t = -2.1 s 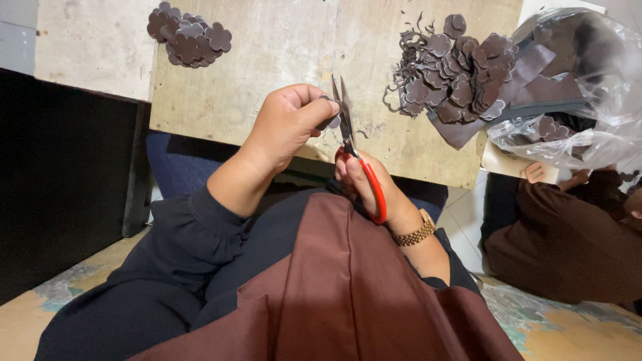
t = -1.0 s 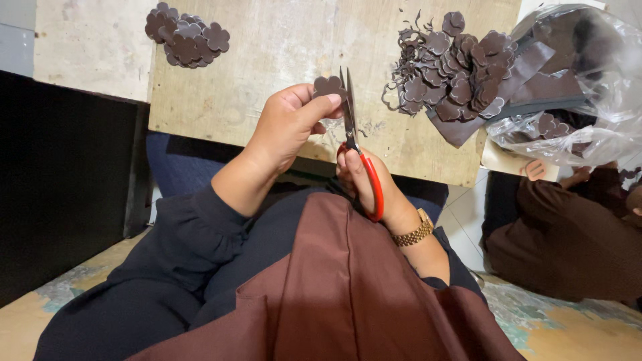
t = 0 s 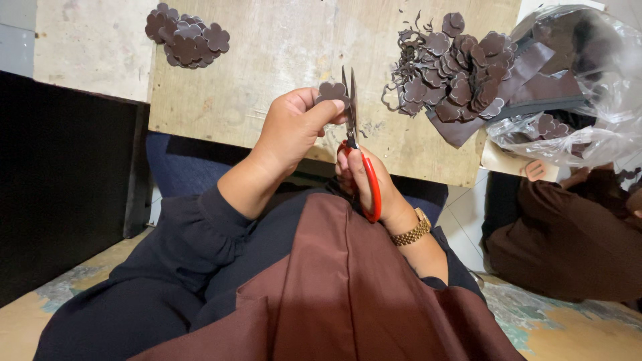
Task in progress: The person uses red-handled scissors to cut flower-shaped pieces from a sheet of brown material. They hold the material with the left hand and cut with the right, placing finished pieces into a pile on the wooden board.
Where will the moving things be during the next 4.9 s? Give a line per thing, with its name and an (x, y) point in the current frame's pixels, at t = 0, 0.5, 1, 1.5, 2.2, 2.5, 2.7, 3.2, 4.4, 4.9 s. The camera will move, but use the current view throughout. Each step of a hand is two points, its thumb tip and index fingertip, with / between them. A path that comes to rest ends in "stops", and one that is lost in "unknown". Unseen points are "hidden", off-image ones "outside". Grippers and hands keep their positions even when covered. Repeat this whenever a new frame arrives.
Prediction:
red-handled scissors: (352, 140) (351, 141) (351, 141) (357, 140) (384, 128) (408, 127) (410, 127) (436, 129) (456, 116) (454, 117)
brown flower-shaped piece: (333, 98) (333, 94) (333, 97) (324, 84) (303, 77) (192, 31) (188, 51) (188, 51) hidden hidden
thin curly brown trimming: (362, 132) (362, 132) (362, 132) (362, 132) (362, 132) (362, 132) (362, 132) (343, 106) hidden hidden
left hand: (337, 103)/(340, 108) (333, 101)/(335, 107) (335, 103)/(337, 108) (326, 93)/(329, 98) (300, 77)/(313, 86) (206, 25)/(208, 42) (226, 53)/(164, 25) (358, 151)/(328, 71) (429, 96)/(427, 63) (425, 89)/(414, 79)
right hand: (354, 151)/(344, 170) (354, 151)/(342, 171) (353, 151)/(344, 170) (358, 152)/(346, 166) (368, 137)/(366, 149) (398, 126)/(385, 140) (400, 129)/(387, 140) (428, 124)/(411, 137) (439, 98)/(427, 114) (438, 98)/(421, 119)

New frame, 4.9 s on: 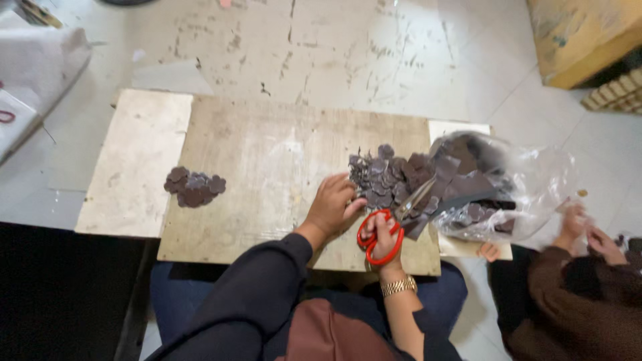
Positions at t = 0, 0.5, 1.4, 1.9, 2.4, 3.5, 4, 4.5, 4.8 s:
left hand: (368, 200)/(358, 194) (349, 203)/(345, 203) (350, 199)/(344, 201) (355, 202)/(345, 198) (356, 204)/(343, 202) (351, 199)/(343, 195) (352, 198)/(344, 191) (352, 194)/(345, 189) (354, 193)/(346, 187)

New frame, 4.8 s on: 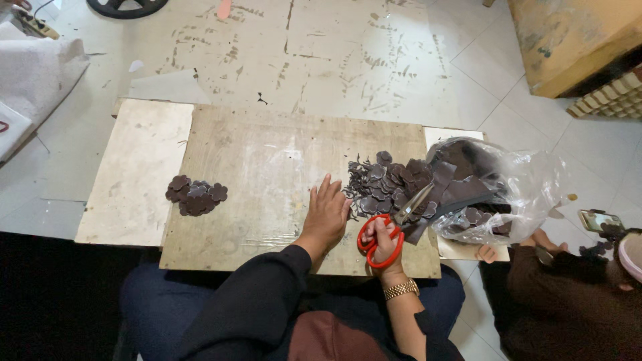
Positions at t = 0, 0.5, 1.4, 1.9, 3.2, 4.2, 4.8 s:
red-handled scissors: (396, 220) (397, 218) (397, 217) (396, 218) (396, 217) (396, 218) (420, 236)
left hand: (355, 198)/(347, 193) (357, 190)/(350, 185) (356, 189)/(349, 185) (355, 190)/(349, 188) (354, 190)/(347, 189) (353, 191)/(348, 187) (307, 211)/(305, 213)
right hand: (379, 211)/(371, 226) (379, 210)/(372, 224) (379, 209)/(372, 224) (380, 211)/(371, 226) (378, 211)/(372, 224) (379, 211)/(372, 225) (405, 225)/(395, 241)

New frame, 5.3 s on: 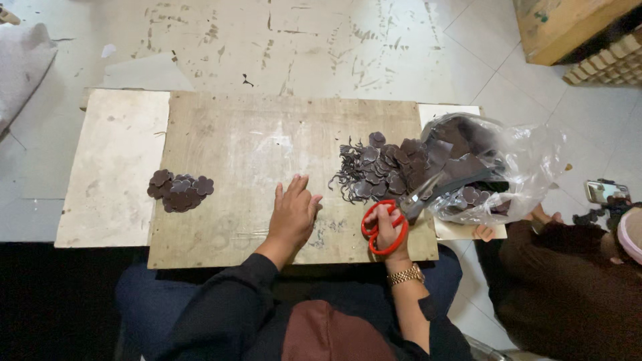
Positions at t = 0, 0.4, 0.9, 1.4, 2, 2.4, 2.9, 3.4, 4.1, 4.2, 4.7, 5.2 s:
red-handled scissors: (404, 211) (404, 200) (412, 148) (441, 181) (439, 189) (420, 195) (370, 215) (349, 219) stops
brown flower-shaped piece: (315, 197) (327, 177) (358, 161) (367, 192) (371, 203) (367, 198) (332, 169) (339, 172) stops
left hand: (320, 198)/(311, 195) (324, 161)/(323, 164) (348, 161)/(346, 157) (350, 194)/(352, 187) (360, 208)/(361, 198) (349, 202)/(354, 195) (322, 178)/(318, 175) (331, 179)/(324, 178) (336, 185)/(325, 186) stops
right hand: (380, 199)/(371, 211) (379, 192)/(373, 209) (383, 159)/(386, 165) (412, 190)/(409, 192) (389, 200)/(406, 201) (374, 207)/(390, 210) (343, 239)/(351, 212) (324, 252)/(326, 224) (357, 242)/(328, 225) (356, 244)/(329, 226) (356, 236)/(335, 244) (353, 236)/(336, 242)

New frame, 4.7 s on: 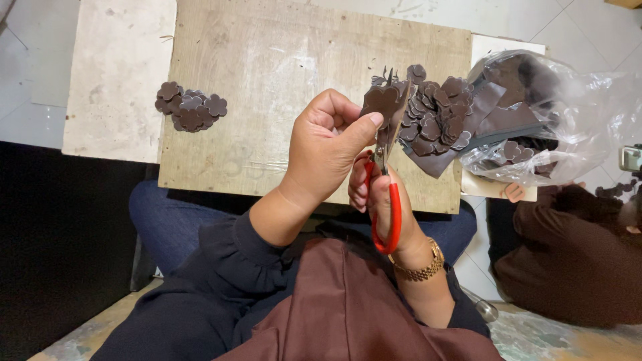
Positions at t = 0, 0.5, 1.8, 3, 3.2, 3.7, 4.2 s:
brown flower-shaped piece: (381, 105) (380, 105) (374, 124) (378, 132) (380, 132) (376, 132) (367, 127)
left hand: (375, 120)/(361, 119) (372, 116)/(361, 114) (373, 127)/(369, 123) (376, 130)/(377, 129) (378, 129)/(379, 130) (373, 129)/(374, 127) (368, 121)/(367, 128)
right hand: (389, 179)/(360, 185) (385, 179)/(361, 183) (392, 192)/(351, 170) (396, 182)/(365, 190) (392, 181)/(364, 187) (389, 184)/(364, 187) (383, 182)/(363, 188)

